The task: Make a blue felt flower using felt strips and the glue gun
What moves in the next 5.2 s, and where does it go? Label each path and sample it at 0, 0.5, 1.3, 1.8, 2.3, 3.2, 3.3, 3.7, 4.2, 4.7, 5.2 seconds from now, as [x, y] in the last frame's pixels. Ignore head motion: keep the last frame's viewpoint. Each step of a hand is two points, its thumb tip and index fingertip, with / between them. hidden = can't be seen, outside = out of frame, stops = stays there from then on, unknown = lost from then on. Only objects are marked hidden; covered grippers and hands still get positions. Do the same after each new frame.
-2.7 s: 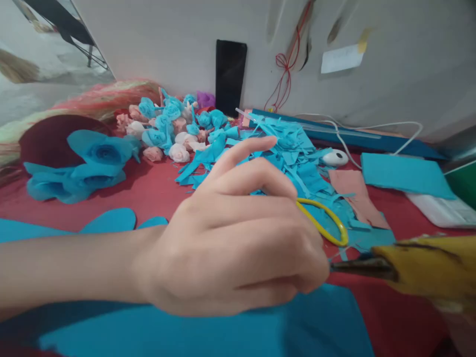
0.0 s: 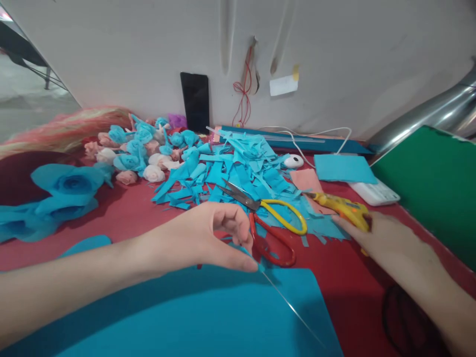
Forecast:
wire stem with blue felt tip: [274, 286] [277, 295] [272, 288] [267, 275] [262, 235] [265, 266] [264, 271] [265, 273] [261, 274] [260, 275] [266, 279]
left hand: [261, 270]/[241, 246] [261, 278]/[244, 248] [265, 295]/[240, 264] [255, 283]/[239, 262] [245, 241]/[228, 223] [249, 260]/[242, 265] [256, 259]/[252, 279] unknown

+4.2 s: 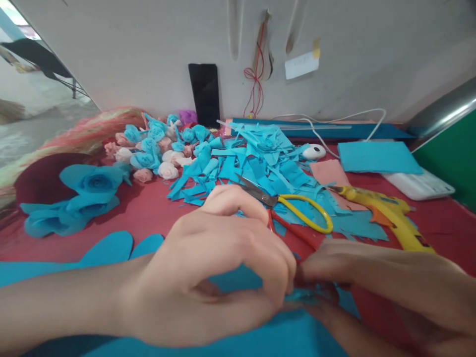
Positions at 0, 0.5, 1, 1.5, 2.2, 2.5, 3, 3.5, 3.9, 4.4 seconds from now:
wire stem with blue felt tip: hidden [297, 294] [300, 294] [293, 275] [289, 269] [281, 244] [279, 233] [349, 161] [294, 205] [274, 229]

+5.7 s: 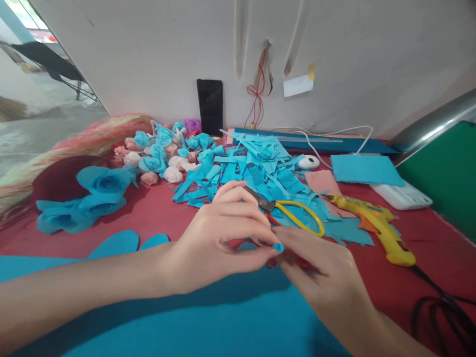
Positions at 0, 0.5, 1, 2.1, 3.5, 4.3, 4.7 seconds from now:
wire stem with blue felt tip: [278, 249] [275, 235] [274, 230] [273, 227] [236, 249] [233, 250] [234, 253]
left hand: [278, 248]/[280, 254] [282, 255]/[289, 248] [279, 245]/[291, 251] [276, 235]/[280, 252] [199, 270]/[209, 263] [206, 275]/[209, 264] [207, 274]/[204, 271]
right hand: [280, 246]/[264, 249] [276, 251]/[266, 265] [278, 254]/[263, 257] [274, 250]/[267, 252] [229, 259]/[230, 268] [230, 264]/[230, 270] [230, 265]/[231, 272]

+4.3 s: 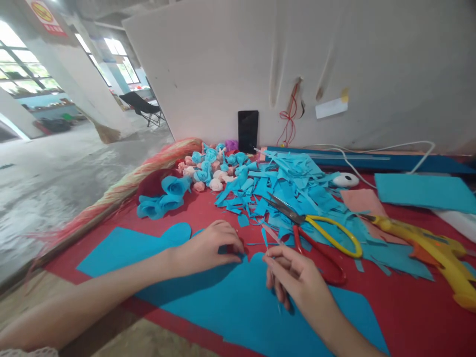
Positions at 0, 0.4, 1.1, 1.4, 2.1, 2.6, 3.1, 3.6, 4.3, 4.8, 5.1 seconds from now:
wire stem with blue felt tip: [266, 246] [267, 249] [258, 239] [260, 242] [282, 215] [283, 218] [316, 182] [302, 201] [300, 210] [300, 215] [298, 215]
blue felt petal: [242, 259] [242, 260] [244, 257] [245, 256] [281, 207] [280, 211] [311, 179] [299, 197] [295, 206] [294, 213] [294, 212]
left hand: [244, 263]/[245, 257] [244, 263]/[242, 261] [243, 259]/[246, 257] [244, 256]/[244, 258] [275, 206]/[282, 197] [275, 209]/[289, 199] [270, 199]/[294, 185] [291, 214]/[294, 206] [288, 214]/[302, 214] [292, 223]/[304, 217] [294, 224]/[303, 219]
right hand: [264, 255]/[264, 263] [264, 256]/[264, 265] [253, 247]/[253, 255] [255, 250]/[256, 258] [285, 233]/[284, 240] [282, 228]/[284, 232] [310, 198]/[315, 194] [296, 220]/[297, 219] [293, 222]/[288, 222] [301, 223]/[290, 227] [300, 229]/[287, 237]

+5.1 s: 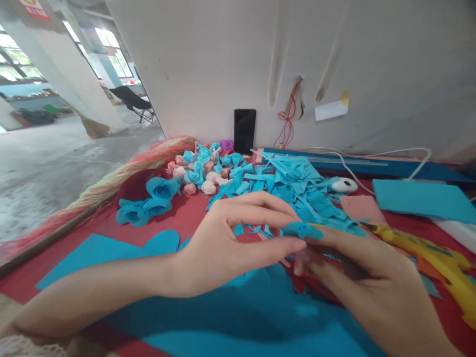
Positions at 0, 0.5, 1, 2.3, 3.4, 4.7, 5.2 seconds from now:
blue felt petal: [302, 231] [304, 231] [315, 226] [311, 233] [314, 235] [322, 246] [326, 256]
left hand: [303, 248]/[315, 243] [303, 242]/[307, 249] [293, 224]/[312, 249] [308, 247]/[311, 260] [307, 247]/[309, 246] [306, 256]/[316, 258] [311, 271]/[315, 263]
right hand: [307, 251]/[293, 263] [297, 249]/[294, 263] [305, 246]/[312, 288] [297, 257]/[300, 305] [301, 254]/[318, 310] [306, 265]/[324, 312] unknown

